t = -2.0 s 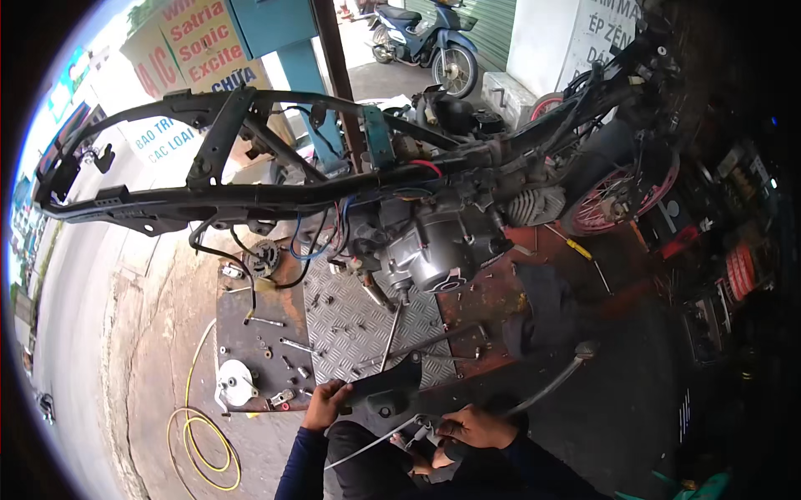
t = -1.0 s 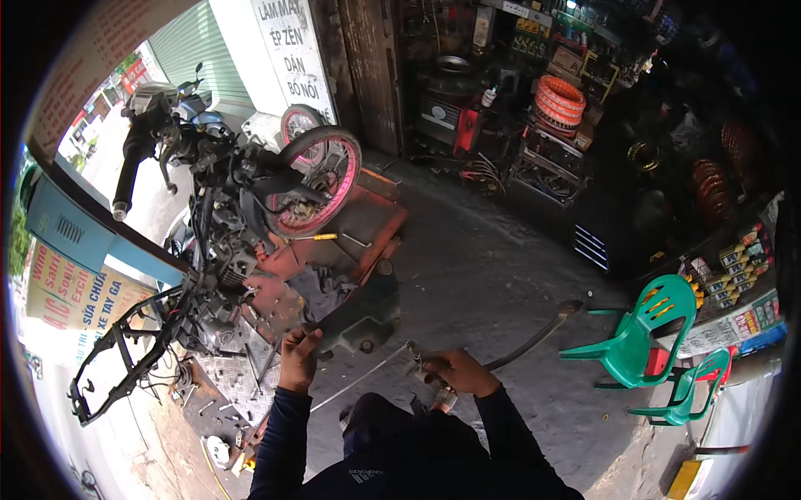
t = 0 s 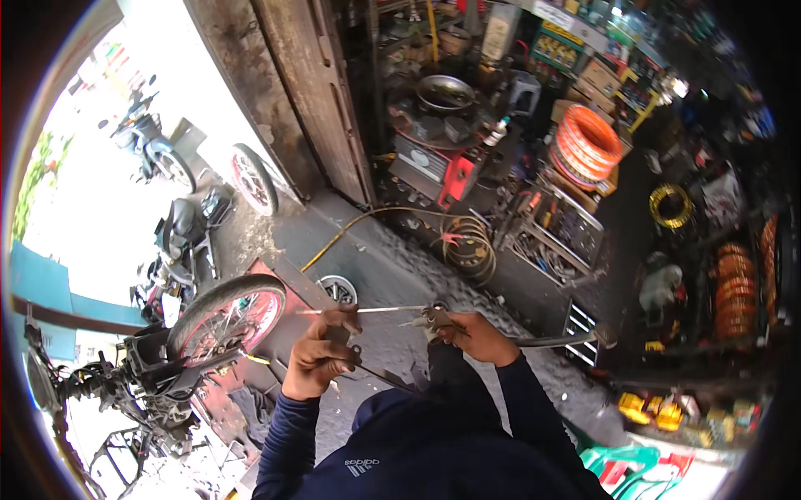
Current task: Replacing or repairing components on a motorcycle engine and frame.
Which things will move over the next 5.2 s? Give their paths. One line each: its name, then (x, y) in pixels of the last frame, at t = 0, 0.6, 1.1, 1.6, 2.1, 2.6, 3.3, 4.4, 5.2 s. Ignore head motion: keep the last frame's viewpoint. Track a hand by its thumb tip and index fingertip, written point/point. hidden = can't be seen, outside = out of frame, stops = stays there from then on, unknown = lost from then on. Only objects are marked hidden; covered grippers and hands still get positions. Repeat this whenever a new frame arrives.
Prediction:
black and grey metal bracket plate: (382, 376) (284, 195) (218, 181) (176, 207) (147, 245) (160, 279) (199, 301) (204, 303) (188, 298)
brake pedal with long metal rod: (443, 324) (266, 138) (177, 141) (137, 185) (119, 211) (143, 250) (182, 290) (182, 290) (144, 281)
left hand: (358, 370)/(356, 358) (227, 196)/(236, 200) (180, 193)/(184, 194) (147, 232)/(151, 230) (125, 268)/(127, 267) (144, 289)/(146, 290) (185, 308)/(187, 309) (190, 310)/(194, 315) (146, 262)/(148, 262)
right hand: (440, 334)/(438, 330) (283, 153)/(286, 158) (195, 152)/(197, 161) (148, 191)/(155, 200) (132, 211)/(136, 218) (152, 251)/(155, 255) (186, 289)/(190, 293) (187, 286)/(188, 284) (179, 238)/(181, 238)

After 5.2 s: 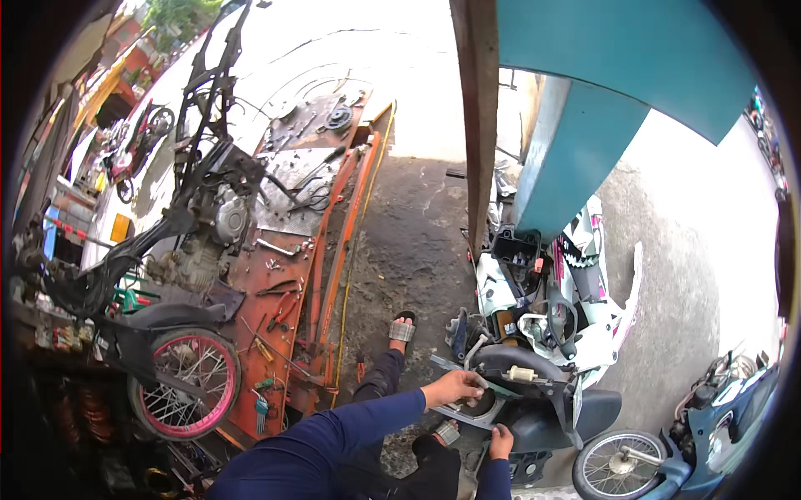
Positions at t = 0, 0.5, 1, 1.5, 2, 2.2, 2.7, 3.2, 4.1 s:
left hand: (482, 389)/(485, 387) outside (269, 497)/outside (284, 456)/(285, 457) (216, 350)/(218, 349) (184, 323)/(186, 320) (166, 288)/(166, 290) (174, 287)/(166, 288) (333, 358)/(337, 367)
right hand: (493, 428)/(496, 426) (526, 458)/(528, 464) (369, 434)/(377, 427) (450, 430)/(464, 426) (347, 298)/(355, 301) (308, 276)/(319, 279) (245, 230)/(255, 230) (152, 256)/(153, 255) (392, 245)/(399, 243)

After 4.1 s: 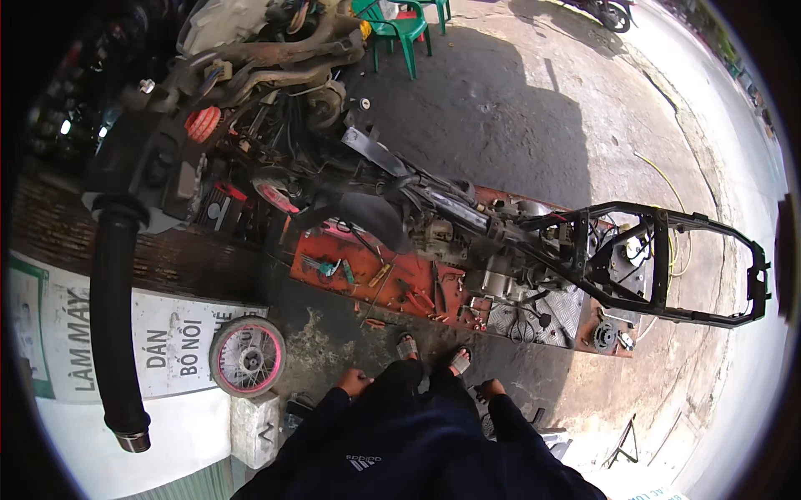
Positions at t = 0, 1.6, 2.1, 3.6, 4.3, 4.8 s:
left hand: (372, 378)/(367, 375) (246, 339)/(247, 341) (217, 226)/(217, 228) (227, 103)/(229, 106) (253, 108)/(254, 110) (284, 93)/(287, 93)
right hand: (473, 390)/(475, 393) (283, 251)/(287, 256) (287, 200)/(294, 205) (248, 118)/(252, 115) (224, 140)/(225, 141) (224, 139)/(224, 140)

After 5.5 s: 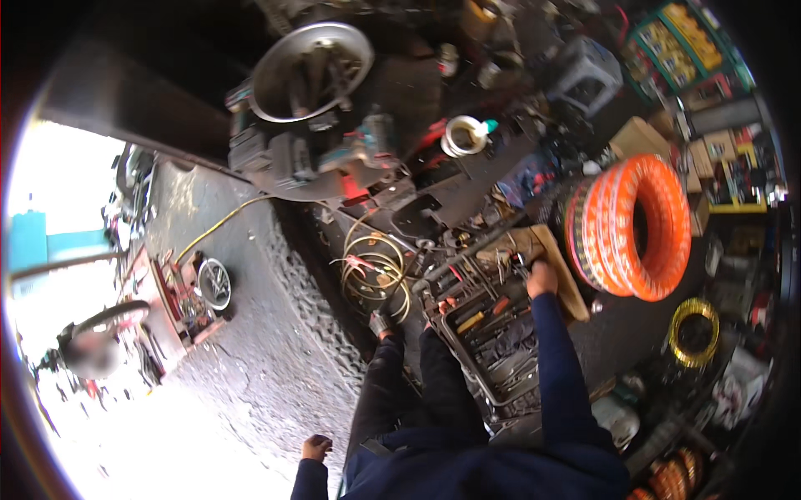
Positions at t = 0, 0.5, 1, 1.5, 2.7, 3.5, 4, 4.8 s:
L-shaped steel hex key: (523, 264) (262, 374) (133, 378) (97, 279) (81, 247) (105, 284) (100, 296) (93, 317)
left hand: (330, 440)/(329, 439) (264, 382)/(245, 364) (131, 386)/(141, 386) (82, 277)/(86, 267) (78, 255)/(78, 256) (94, 277)/(101, 280) (117, 262)/(118, 259) (92, 308)/(95, 311)
right hand: (529, 271)/(535, 270) (279, 376)/(281, 379) (135, 371)/(146, 372) (109, 274)/(111, 269) (82, 230)/(84, 229) (103, 278)/(105, 280) (112, 286)/(115, 287) (87, 315)/(89, 315)

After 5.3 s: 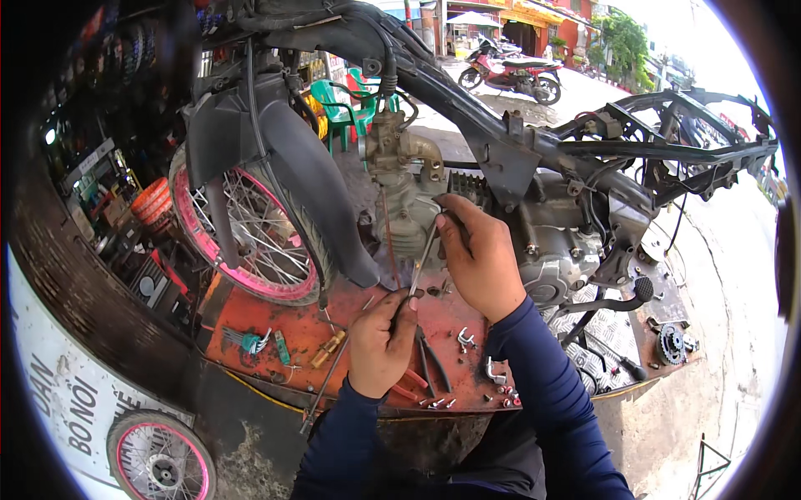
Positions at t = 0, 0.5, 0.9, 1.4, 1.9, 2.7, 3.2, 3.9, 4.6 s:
L-shaped steel hex key: (424, 254) (427, 170) (448, 94) (443, 97) (444, 108) (458, 214) (428, 230) (434, 89) (445, 106)
left hand: (412, 304)/(414, 293) (435, 173)/(410, 179) (465, 65)/(432, 65) (454, 64)/(423, 70) (456, 69)/(433, 69) (436, 214)/(465, 204) (387, 180)/(393, 147) (418, 162)/(421, 144) (416, 160)/(422, 147)
right hand: (442, 224)/(443, 216) (466, 189)/(461, 163) (451, 137)/(455, 128) (451, 139)/(457, 132) (448, 134)/(450, 126) (452, 179)/(447, 171) (461, 199)/(457, 192) (437, 115)/(442, 110) (450, 59)/(445, 49)

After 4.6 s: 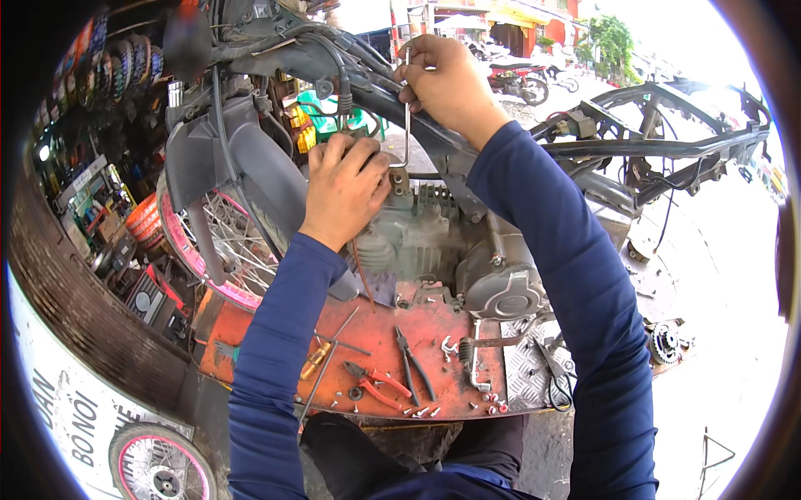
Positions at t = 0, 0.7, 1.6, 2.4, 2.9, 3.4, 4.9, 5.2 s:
L-shaped steel hex key: (407, 119) (413, 151) (408, 203) (418, 191) (497, 164) (444, 163) (441, 171) (431, 168)
left hand: (380, 175)/(385, 162) (387, 173)/(388, 160) (386, 173)/(391, 159) (444, 199)/(448, 202) (464, 197)/(470, 195) (471, 170)/(481, 172) (386, 176)/(386, 166) (384, 177)/(385, 162)
right hand: (408, 71)/(404, 60) (438, 137)/(428, 129) (430, 243)/(412, 224) (466, 216)/(485, 212) (562, 171)/(551, 159) (507, 161)/(500, 157) (505, 189)/(493, 179) (492, 183)/(486, 171)

